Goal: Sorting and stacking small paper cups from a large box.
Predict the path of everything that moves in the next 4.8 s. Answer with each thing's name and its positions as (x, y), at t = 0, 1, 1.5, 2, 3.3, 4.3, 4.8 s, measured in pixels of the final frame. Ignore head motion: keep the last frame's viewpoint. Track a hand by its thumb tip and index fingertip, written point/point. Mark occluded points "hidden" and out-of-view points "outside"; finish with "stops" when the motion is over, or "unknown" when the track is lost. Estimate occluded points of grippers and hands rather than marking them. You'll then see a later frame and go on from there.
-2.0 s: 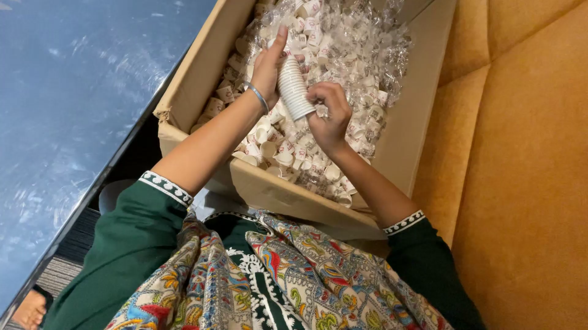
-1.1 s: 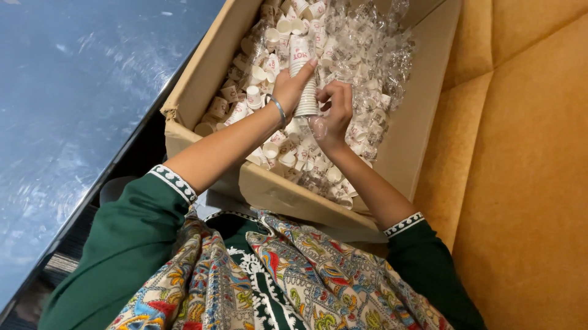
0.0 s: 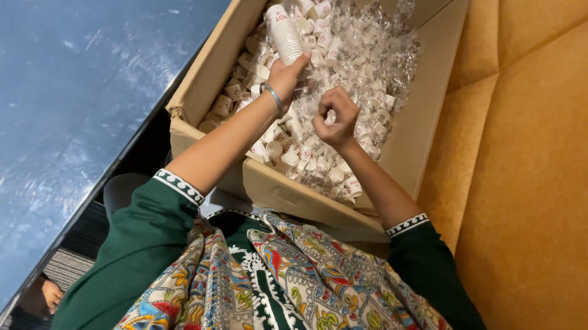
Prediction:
stack of paper cups in clear sleeve: (287, 39) (338, 80) (336, 81) (339, 80) (284, 39) hidden hidden
left hand: (309, 54)/(305, 63) (307, 75)/(312, 71) (304, 73)/(305, 68) (318, 79)/(310, 83) (289, 63)/(274, 19) unknown
right hand: (323, 109)/(325, 109) (354, 75)/(364, 69) (350, 76)/(361, 68) (351, 78)/(367, 70) (312, 102)/(342, 66) (316, 127)/(325, 105) (317, 119)/(326, 98)

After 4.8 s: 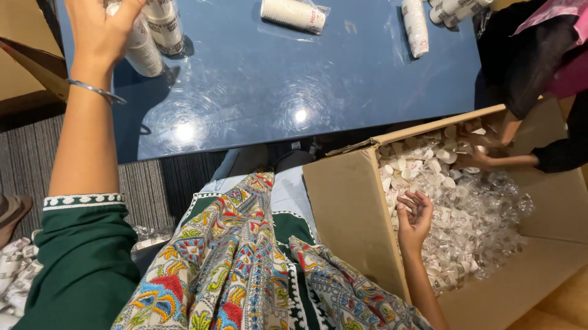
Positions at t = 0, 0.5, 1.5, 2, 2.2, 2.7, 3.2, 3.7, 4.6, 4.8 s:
heap of clear plastic sleeves: (480, 213) (480, 213) (480, 213) (462, 211) (465, 188) (465, 177) (471, 184) (475, 185) (470, 174) (475, 174)
left hand: (132, 9)/(121, 5) (132, 24)/outside (394, 180)/(394, 174) (366, 178)/(363, 168) (363, 178)/(360, 169) (364, 174)/(361, 166) (363, 176)/(362, 170) stops
right hand: (401, 205)/(417, 194) (399, 203)/(414, 190) (353, 229)/(351, 216) (368, 232)/(368, 207) (415, 223)/(415, 208) (472, 196)/(486, 173) (397, 180)/(396, 163) (480, 193)/(483, 184) (483, 206)/(494, 194) (481, 209)/(504, 178)

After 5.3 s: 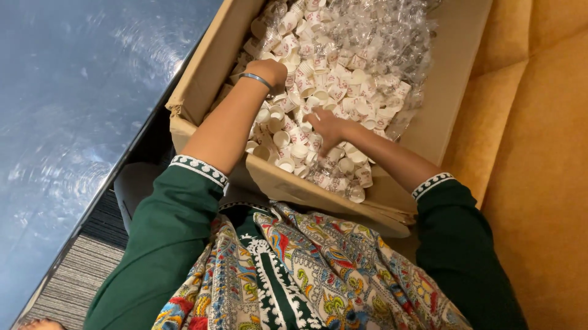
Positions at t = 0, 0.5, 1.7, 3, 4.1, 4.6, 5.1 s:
crumpled clear plastic sleeve: (326, 174) (317, 170) (319, 149) (443, 7) hidden hidden hidden
left hand: (271, 88)/(272, 84) (278, 89)/(277, 84) (280, 94)/(277, 88) (278, 99)/(274, 93) (280, 100)/(277, 93) (287, 77)/(274, 74) (271, 89)/(270, 82)
right hand: (323, 157)/(305, 117) (316, 160)/(319, 157) (322, 141)/(320, 137) (426, 46)/(427, 22) (406, 76)/(405, 67) (303, 82)/(308, 83) (309, 121)/(301, 109)

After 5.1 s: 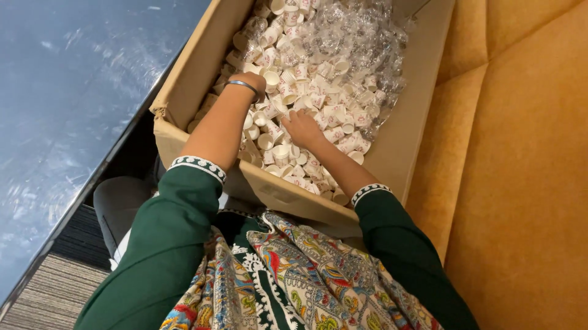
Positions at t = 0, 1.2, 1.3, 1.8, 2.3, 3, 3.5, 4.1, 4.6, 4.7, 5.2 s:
small white paper cup with red print: hidden hidden hidden hidden hidden hidden hidden hidden (283, 99) (288, 92) (286, 84)
short stack of nested paper cups: hidden hidden hidden hidden hidden (277, 89) hidden hidden hidden hidden (266, 82)
left hand: (256, 98)/(255, 91) (260, 106)/(256, 103) (259, 106)/(256, 104) (260, 107)/(257, 102) (260, 107)/(256, 105) (282, 90)/(265, 98) (254, 81)/(249, 71) (263, 94)/(258, 87) (261, 96)/(257, 85) (262, 96)/(258, 85) (270, 89)/(265, 71)
right hand: (294, 129)/(286, 117) (300, 107)/(294, 95) (295, 112)/(287, 99) (289, 106)/(292, 101) (293, 107)/(294, 104) (277, 91)/(281, 86) (246, 131)/(246, 119) (253, 134)/(243, 117) (275, 103)/(279, 93) (285, 101)/(289, 83) (289, 90)/(288, 72)

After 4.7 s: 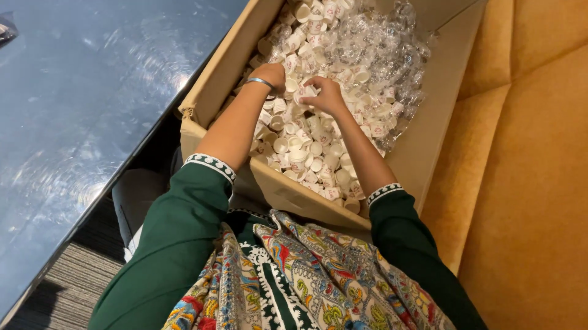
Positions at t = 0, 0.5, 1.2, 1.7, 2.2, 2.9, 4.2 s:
small white paper cup with red print: (308, 93) (306, 85) (310, 77) hidden hidden hidden hidden
short stack of nested paper cups: hidden (287, 82) (298, 76) (297, 84) (296, 92) (293, 105) hidden
left hand: (281, 95)/(278, 85) (290, 89)/(286, 72) (309, 86)/(305, 69) (285, 91)/(279, 77) (296, 100)/(289, 89) (288, 117)/(296, 102) (279, 118)/(284, 109)
right hand: (303, 102)/(309, 85) (309, 91)/(310, 74) (316, 83)/(315, 69) (346, 69)/(380, 61) (335, 94)/(352, 73) (321, 126)/(325, 108) (350, 120)/(354, 107)

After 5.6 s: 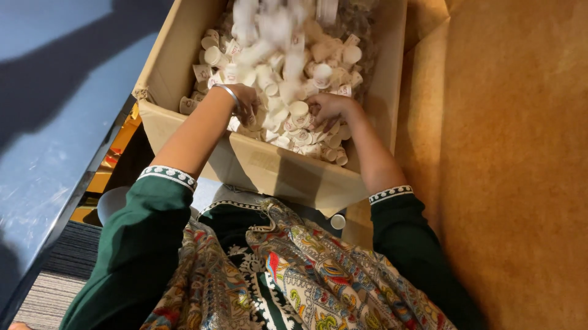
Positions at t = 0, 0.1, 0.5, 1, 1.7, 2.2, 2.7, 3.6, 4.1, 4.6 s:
short stack of nested paper cups: hidden hidden hidden (262, 111) (260, 113) hidden hidden (276, 61) (270, 51) (269, 51)
left hand: (248, 124)/(251, 118) (247, 124)/(251, 118) (246, 132)/(252, 127) (269, 108)/(258, 109) (268, 110)/(259, 110) (266, 110)/(257, 111) (269, 96)/(266, 101) (280, 68)/(282, 70) (274, 55)/(276, 55) (273, 53)/(275, 51)
right hand: (314, 127)/(305, 104) (315, 128)/(305, 110) (324, 131)/(312, 124) (325, 127)/(320, 125) (328, 127)/(323, 126) (327, 126)/(323, 125) (334, 118)/(329, 116) (323, 48)/(332, 36) (305, 95)/(295, 80) (293, 117)/(284, 81)

